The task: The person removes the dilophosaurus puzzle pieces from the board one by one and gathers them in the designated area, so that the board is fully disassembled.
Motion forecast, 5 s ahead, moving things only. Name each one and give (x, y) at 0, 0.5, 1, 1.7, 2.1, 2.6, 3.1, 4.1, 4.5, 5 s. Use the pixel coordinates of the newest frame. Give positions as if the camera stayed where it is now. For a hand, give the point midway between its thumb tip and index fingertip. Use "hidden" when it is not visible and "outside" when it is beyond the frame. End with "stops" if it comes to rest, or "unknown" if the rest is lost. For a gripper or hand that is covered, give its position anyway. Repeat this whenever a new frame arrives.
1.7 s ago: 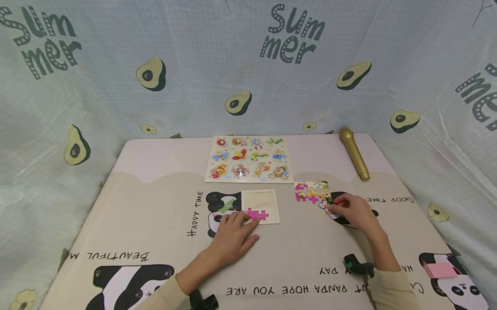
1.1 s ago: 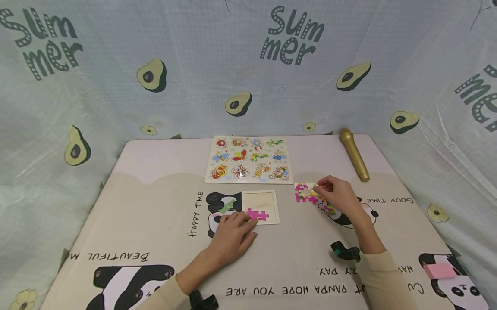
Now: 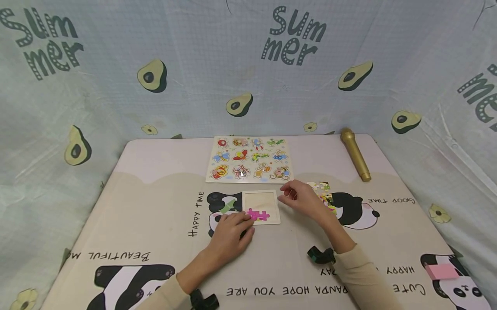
pink jigsaw edge piece: (262, 216) (262, 216) (262, 216) (262, 215) (262, 215) (264, 211) (278, 204) (311, 202) (314, 209) (315, 209)
right hand: (277, 195) (264, 209) (260, 217) (262, 214) (260, 212) (263, 209) (279, 203) (313, 200) (315, 205) (315, 206)

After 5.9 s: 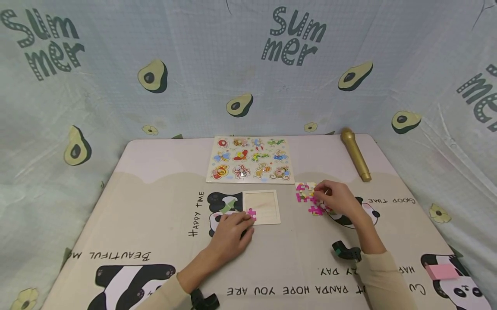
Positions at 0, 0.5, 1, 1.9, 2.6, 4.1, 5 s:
left hand: (251, 224) (249, 225) (247, 223) (243, 218) stops
right hand: (311, 193) (299, 185) (283, 185) (256, 208) (249, 216) (248, 210) (257, 202)

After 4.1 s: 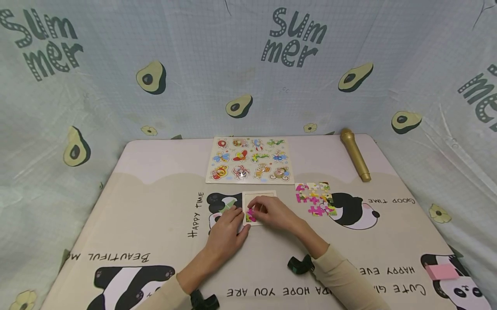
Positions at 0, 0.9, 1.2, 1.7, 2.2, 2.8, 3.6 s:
pink and green jigsaw corner piece: (251, 214) (259, 209) (267, 207) (284, 202) (298, 202) (302, 208) (303, 209)
right hand: (248, 211) (257, 203) (265, 201) (284, 197) (296, 197) (301, 204) (300, 210)

